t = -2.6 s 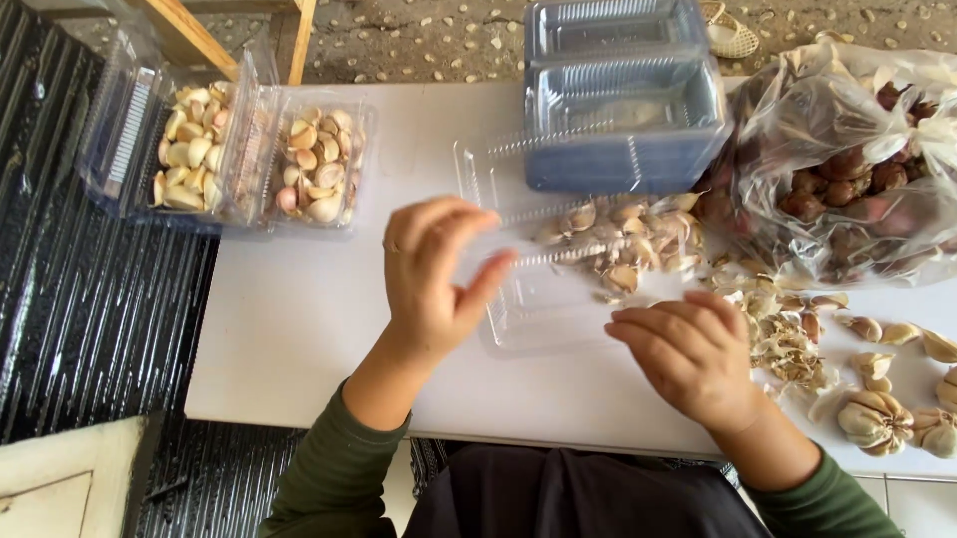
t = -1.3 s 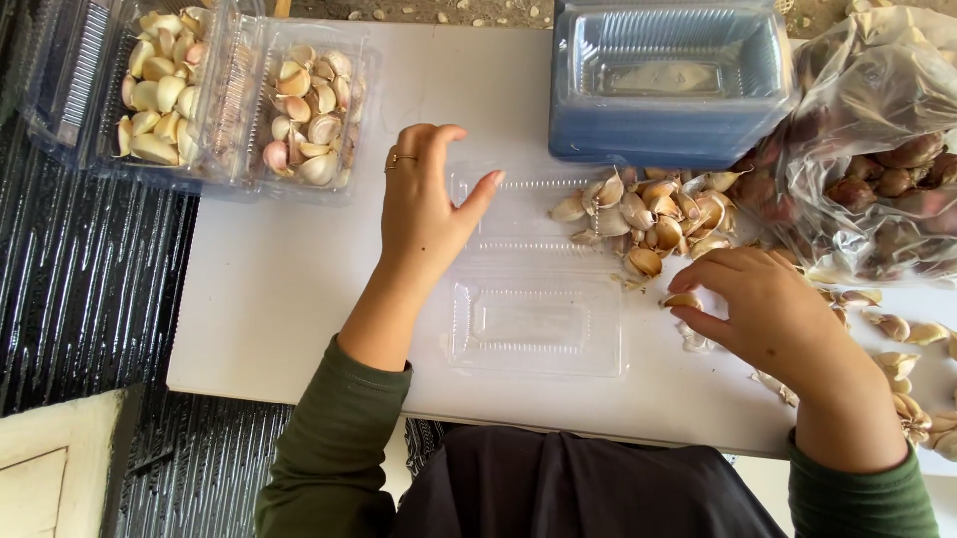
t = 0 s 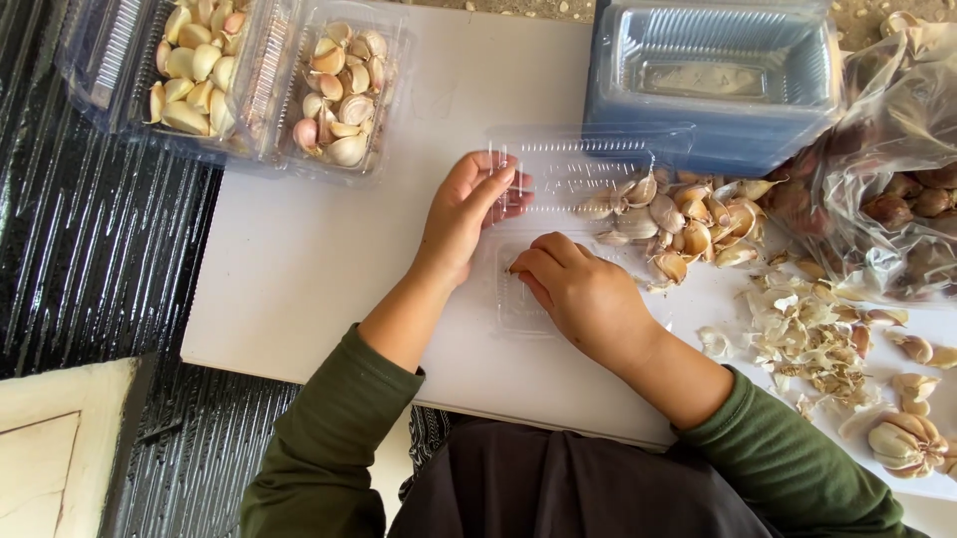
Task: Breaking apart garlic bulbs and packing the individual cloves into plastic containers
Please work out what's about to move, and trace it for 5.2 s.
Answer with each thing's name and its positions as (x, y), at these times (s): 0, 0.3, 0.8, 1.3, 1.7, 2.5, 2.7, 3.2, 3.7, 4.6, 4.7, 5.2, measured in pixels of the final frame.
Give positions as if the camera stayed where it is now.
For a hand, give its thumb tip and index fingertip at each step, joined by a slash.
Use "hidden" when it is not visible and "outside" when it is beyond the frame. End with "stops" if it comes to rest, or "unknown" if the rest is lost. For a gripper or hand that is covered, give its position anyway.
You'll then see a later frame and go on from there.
clear plastic clamshell container: (576, 232) (574, 230) (600, 236) (600, 238) (594, 241) (598, 239) (597, 238) stops
orange-tan garlic clove: (513, 269) (528, 259) (539, 262) stops
tan garlic clove: hidden hidden (692, 205) (573, 262) (570, 263) (563, 263) (563, 263) (563, 263) (563, 263) (561, 259) (558, 257) (625, 261)
pale tan garlic clove: hidden hidden hidden hidden hidden (721, 280) (738, 258) (590, 261) (632, 267) (627, 276) stops
left hand: (509, 172)/(513, 163) (508, 172)/(518, 169) (525, 175)/(534, 174) (542, 191)/(540, 172) (538, 197)/(535, 170) stops
right hand: (526, 271)/(529, 268) (543, 256)/(539, 256) (705, 220)/(691, 198) (585, 276)/(590, 270) (566, 285)/(567, 268) (714, 289)/(732, 279) (742, 266)/(757, 260) (593, 270)/(606, 262) (638, 276)/(650, 262) (575, 265)/(585, 266) (568, 263)/(578, 261) (628, 288)/(643, 275)

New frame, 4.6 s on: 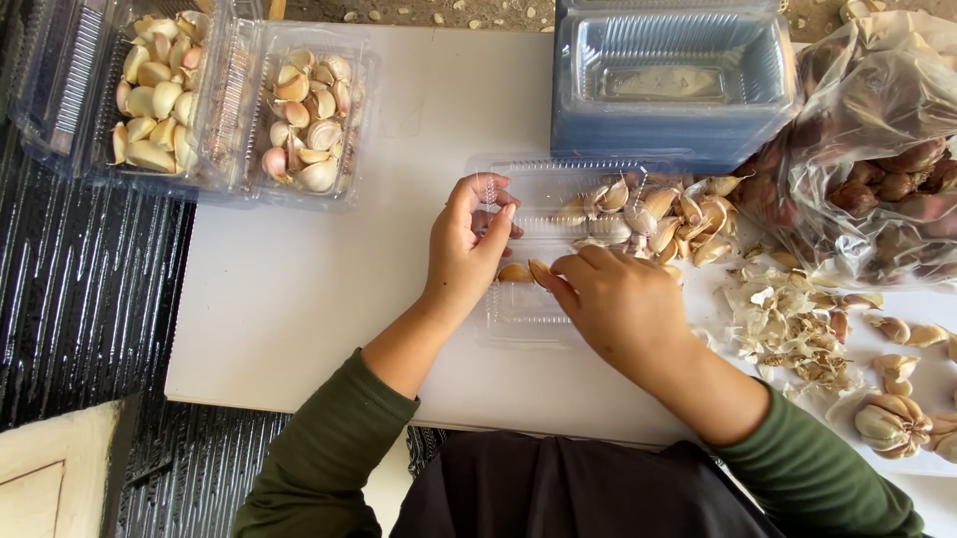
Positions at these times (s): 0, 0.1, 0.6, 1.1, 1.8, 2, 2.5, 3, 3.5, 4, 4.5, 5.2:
orange-tan garlic clove: (513, 273) (513, 273) (513, 273) (513, 273) (511, 284) (552, 280) (597, 308) (593, 306) (598, 299) stops
tan garlic clove: (538, 271) (535, 269) (592, 264) stops
slim golden garlic clove: hidden hidden hidden hidden hidden hidden hidden hidden hidden hidden (662, 203) (597, 316)
right hand: (553, 275)/(563, 275) (547, 273)/(556, 270) (607, 293)/(621, 280) (598, 301)/(611, 279) (524, 297)/(526, 273) (565, 286)/(566, 264) (610, 318)/(618, 295) (594, 309)/(595, 282) (617, 306)/(607, 270) (644, 230)/(654, 212) (664, 215)/(661, 187) (620, 311)/(622, 308)

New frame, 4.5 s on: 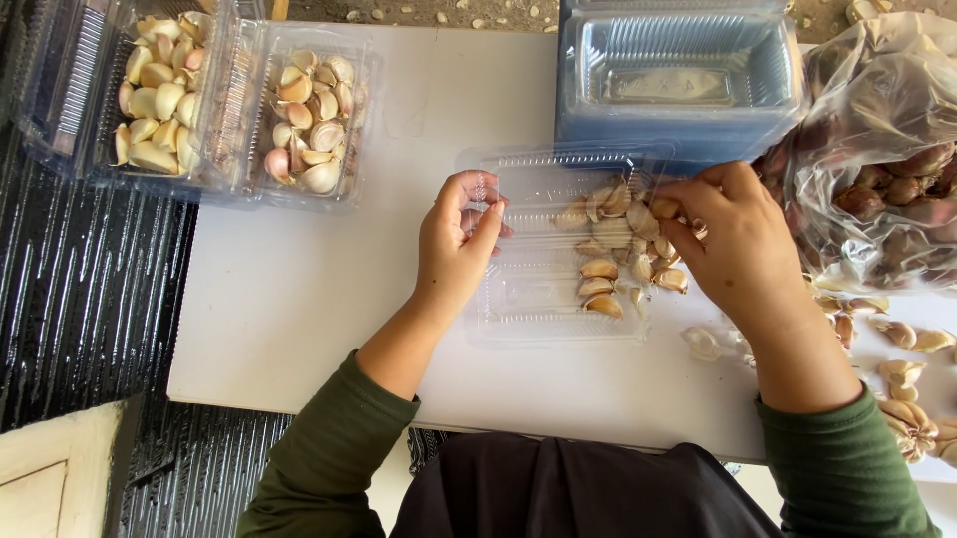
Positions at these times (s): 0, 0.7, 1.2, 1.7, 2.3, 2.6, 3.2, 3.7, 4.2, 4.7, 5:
slim golden garlic clove: (664, 208) (597, 321) (587, 321) stops
peach garlic clove: hidden hidden hidden hidden hidden (676, 202) (556, 312) (534, 311) stops
cream and tan garlic clove: hidden hidden hidden hidden hidden hidden hidden hidden (684, 210) (574, 284) (552, 292)
right hand: (666, 219)/(664, 191) (621, 316)/(623, 313) (616, 316)/(616, 306) (635, 301)/(633, 293) (650, 235)/(655, 207) (684, 223)/(691, 210) (571, 320)/(565, 302) (547, 310)/(555, 309) (673, 222)/(699, 194) (575, 298)/(573, 278) (552, 305)/(559, 286)

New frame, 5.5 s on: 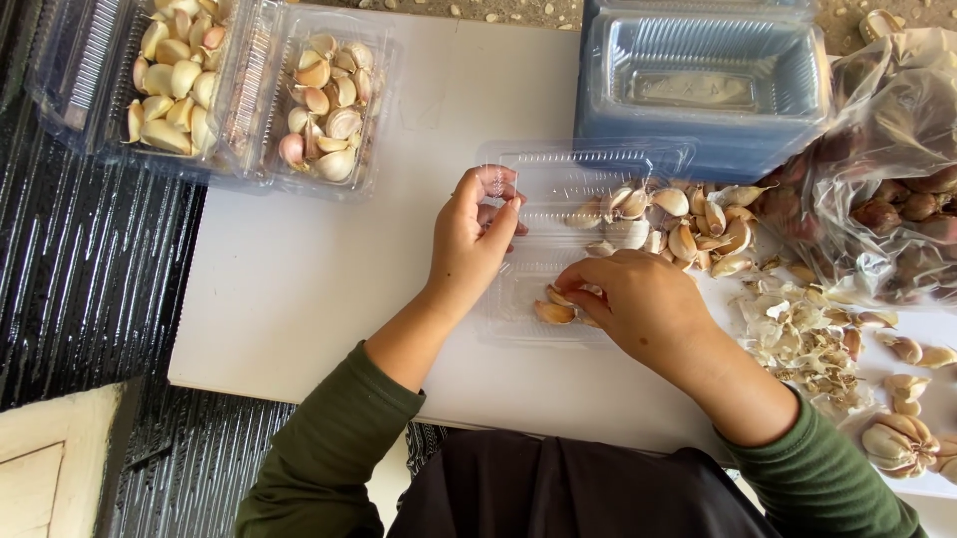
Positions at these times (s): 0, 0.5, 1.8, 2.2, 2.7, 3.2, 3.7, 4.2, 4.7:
pinkish garlic clove: hidden hidden hidden hidden (762, 226) (739, 218) (631, 258) (549, 275) (524, 277)
right hand: (572, 295)/(573, 287) (553, 317)/(558, 286) (585, 285)/(576, 272) (585, 285)/(577, 280) (761, 233)/(765, 221) (737, 218)/(736, 205) (631, 275)/(615, 252) (555, 284)/(552, 260) (536, 284)/(532, 274)

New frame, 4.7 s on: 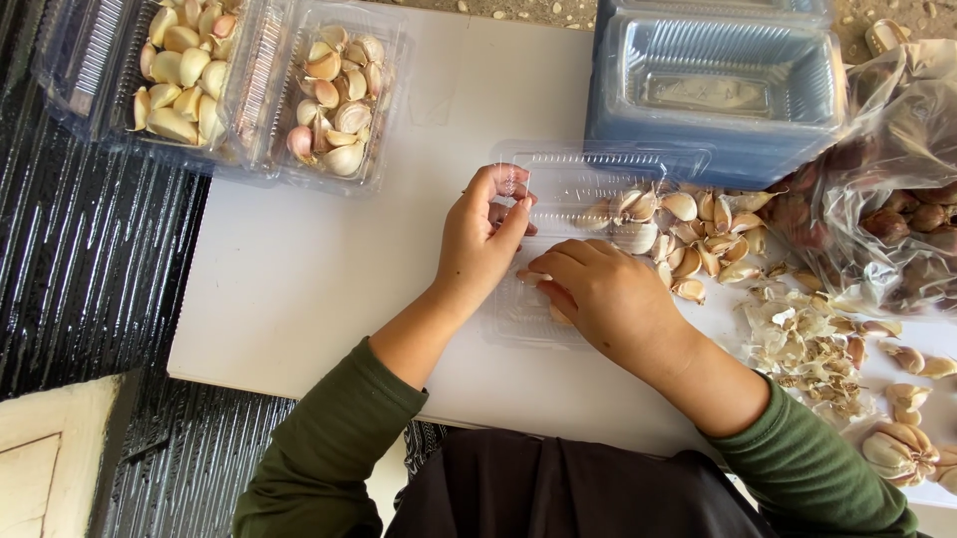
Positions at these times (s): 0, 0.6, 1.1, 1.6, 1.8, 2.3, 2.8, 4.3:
plump cream garlic clove: (679, 206) (679, 206) (687, 208) (640, 255) (547, 294) (530, 287) stops
right hand: (543, 284)/(540, 274) (713, 209)/(719, 198) (682, 223)/(704, 198) (651, 269)/(642, 249) (564, 297)/(567, 281) (546, 290)/(553, 280) (562, 288)/(568, 271) (531, 318)/(536, 303)

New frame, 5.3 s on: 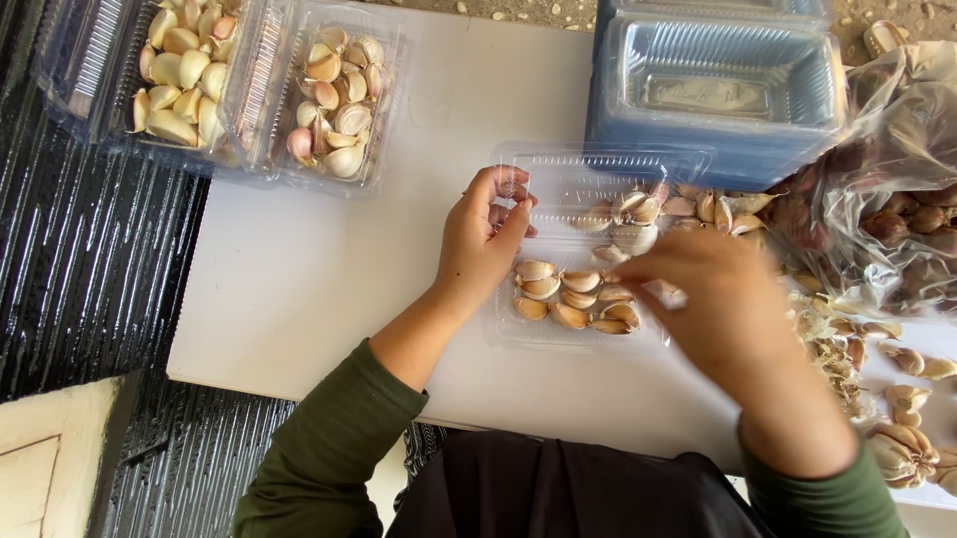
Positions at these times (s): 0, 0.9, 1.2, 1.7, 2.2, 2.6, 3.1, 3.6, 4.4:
small cream garlic clove: hidden (688, 276) (607, 322) (526, 328) (523, 322) stops
pale beige garlic clove: hidden hidden hidden hidden hidden hidden (662, 271) (696, 242) (586, 278)
right hand: (621, 282)/(618, 277) (693, 287)/(694, 268) (616, 325)/(611, 313) (538, 322)/(547, 318) (537, 315)/(548, 310) (652, 251)/(653, 239) (665, 280)/(673, 265) (696, 255)/(699, 246) (604, 285)/(595, 266)

